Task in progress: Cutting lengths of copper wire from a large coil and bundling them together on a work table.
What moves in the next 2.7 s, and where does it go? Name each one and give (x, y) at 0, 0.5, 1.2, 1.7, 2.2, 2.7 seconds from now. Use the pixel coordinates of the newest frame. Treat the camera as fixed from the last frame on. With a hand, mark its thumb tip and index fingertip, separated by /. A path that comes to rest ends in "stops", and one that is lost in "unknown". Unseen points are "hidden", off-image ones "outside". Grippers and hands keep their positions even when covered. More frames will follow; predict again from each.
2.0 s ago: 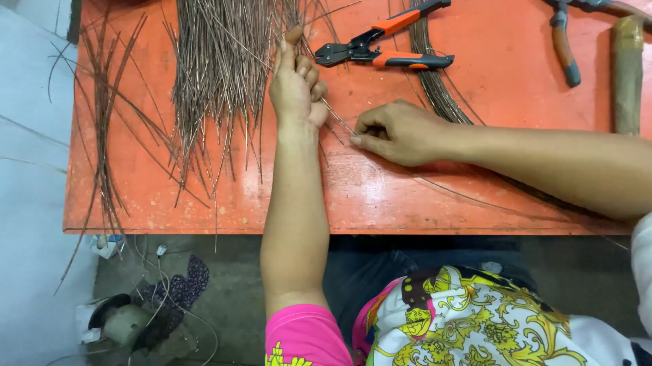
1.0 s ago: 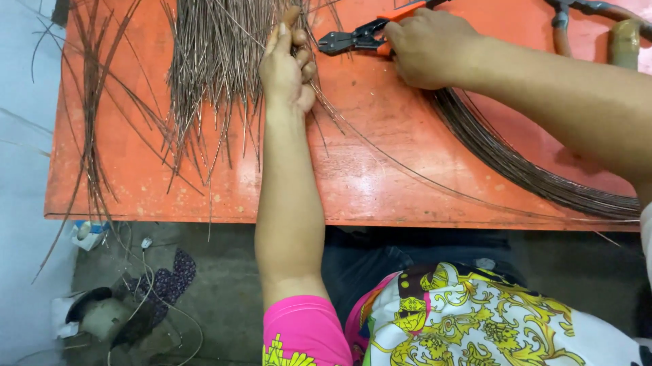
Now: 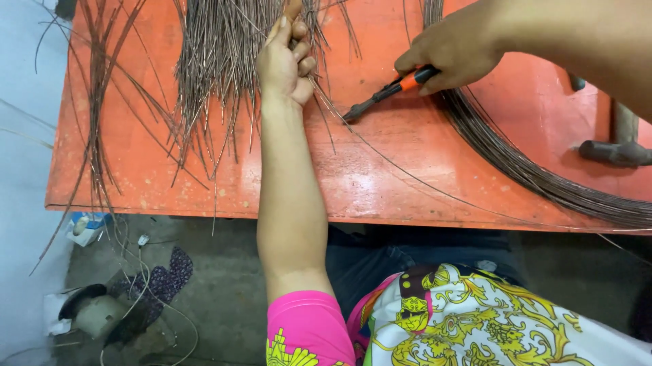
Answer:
right hand: (422, 95)/(425, 85) (420, 87)/(413, 79) (422, 88)/(408, 77) (422, 87)/(409, 78) (420, 88)/(406, 83) (420, 95)/(422, 81)

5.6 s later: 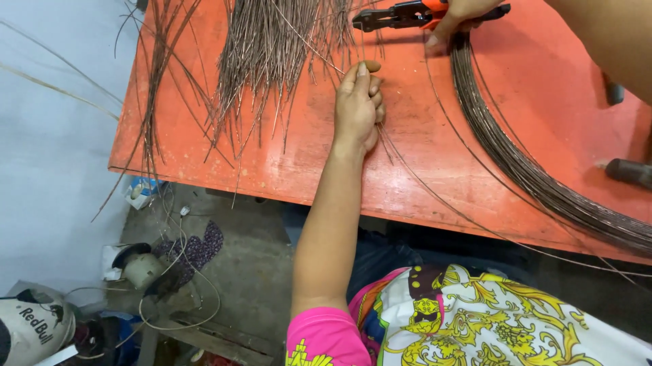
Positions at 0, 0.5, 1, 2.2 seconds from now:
orange and black wire cutters: hidden hidden (414, 69) (407, 84)
long copper wire strand: (433, 193) (419, 186) (409, 175) (414, 174)
short copper wire piece: (374, 107) (351, 102) (312, 82) (325, 73)
left hand: (363, 68)/(378, 66) (337, 65)/(351, 60) (297, 36)/(310, 27) (300, 17)/(312, 9)

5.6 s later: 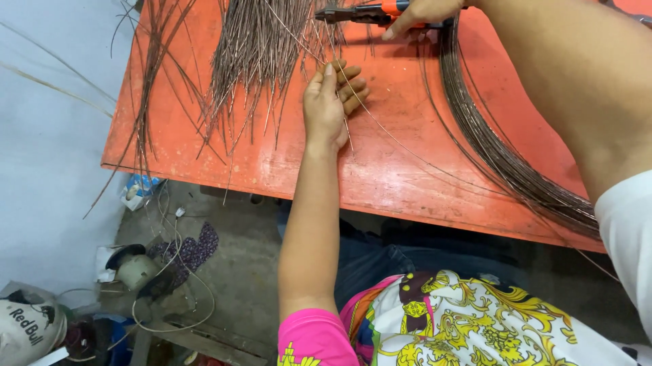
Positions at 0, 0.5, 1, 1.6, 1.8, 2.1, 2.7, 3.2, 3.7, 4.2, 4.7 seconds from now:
orange and black wire cutters: hidden hidden (386, 17) (386, 21) (383, 19) (387, 17) (393, 32) (403, 42) (397, 57) (395, 66) (378, 73)
long copper wire strand: (413, 155) (414, 152) (414, 159) (409, 161) (410, 161) (414, 161) (406, 152) (397, 128) (398, 139) (402, 151) (402, 153)
short copper wire piece: (339, 91) (342, 86) (343, 85) (341, 90) (340, 90) (344, 93) (315, 89) (286, 57) (281, 35) (294, 61) (303, 72)
left hand: (328, 68)/(343, 63) (333, 63)/(349, 55) (338, 68)/(352, 64) (336, 71)/(350, 71) (336, 68)/(349, 71) (336, 68)/(350, 71) (292, 59)/(304, 58) (265, 35)/(274, 25) (259, 6)/outside (270, 22)/(271, 4) (276, 18)/(279, 3)

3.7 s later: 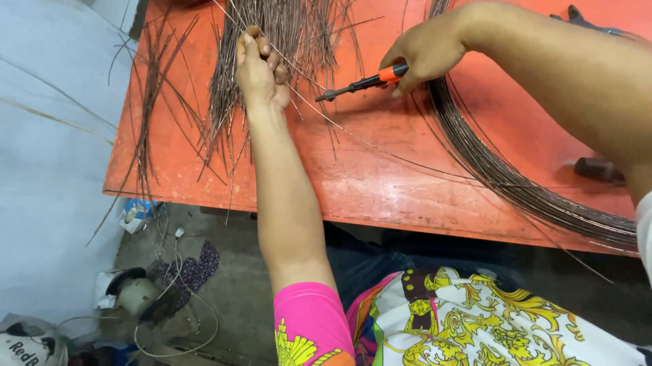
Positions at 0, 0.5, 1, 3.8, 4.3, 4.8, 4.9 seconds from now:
orange and black wire cutters: (379, 79) (378, 87) (363, 94) hidden hidden (393, 49) (397, 62)
long copper wire strand: (387, 154) (392, 165) (392, 167) (415, 160) (402, 161) (386, 156) (391, 155)
short copper wire piece: (270, 63) (284, 86) (293, 95) (354, 112) (325, 104) (272, 84) (273, 84)
left hand: (248, 38)/(259, 30) (259, 52)/(259, 35) (265, 48)/(267, 34) (345, 87)/(355, 80) (313, 85)/(324, 79) (260, 67)/(269, 55) (259, 70)/(266, 58)
right hand: (398, 102)/(406, 91) (401, 93)/(402, 87) (388, 96)/(390, 93) unknown

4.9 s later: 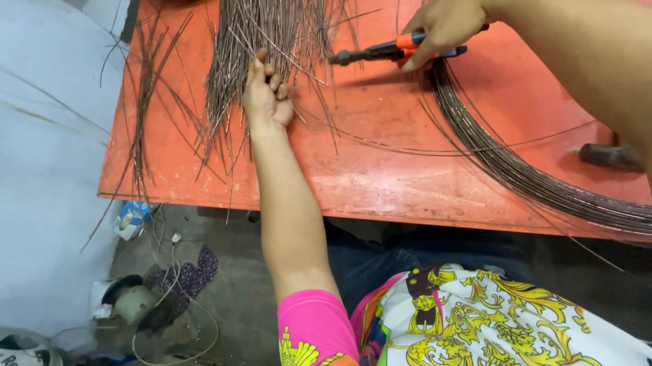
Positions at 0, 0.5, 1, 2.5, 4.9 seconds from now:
orange and black wire cutters: (397, 49) (370, 84) (370, 83) (363, 88) (389, 31)
long copper wire strand: (392, 146) (389, 148) (389, 147) (397, 152) (420, 133)
short copper wire piece: (270, 76) (276, 90) (279, 92) (285, 93) (364, 108)
left hand: (256, 62)/(262, 50) (256, 65)/(259, 50) (258, 65)/(260, 51) (261, 58)/(265, 45) (351, 80)/(363, 76)
right hand: (404, 76)/(410, 66) (390, 95)/(394, 86) (393, 92)/(384, 81) (381, 98)/(380, 79) (396, 61)/(414, 47)

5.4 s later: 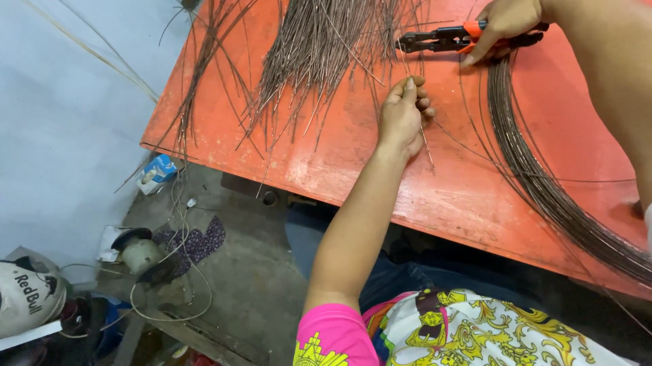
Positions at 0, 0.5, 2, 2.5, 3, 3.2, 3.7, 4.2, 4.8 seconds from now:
orange and black wire cutters: (464, 38) (479, 22) (463, 58) (454, 71) stops
long copper wire strand: (464, 145) (459, 141) (440, 143) (439, 144) stops
short copper wire piece: (418, 107) (395, 103) (366, 67) (365, 64) (359, 61) stops
left hand: (411, 83)/(422, 81) (382, 72)/(393, 73) (363, 45)/(373, 41) (355, 47)/(367, 41) (353, 51)/(364, 44) (353, 51)/(364, 43) (351, 49)/(363, 42) stops
right hand: (463, 69)/(491, 56) (469, 52)/(480, 63) (472, 85)/(480, 75) (469, 96)/(480, 84) (462, 97)/(470, 83) (462, 97)/(471, 84) (459, 97)/(472, 84) (462, 100)/(461, 77) (462, 97)/(462, 77)

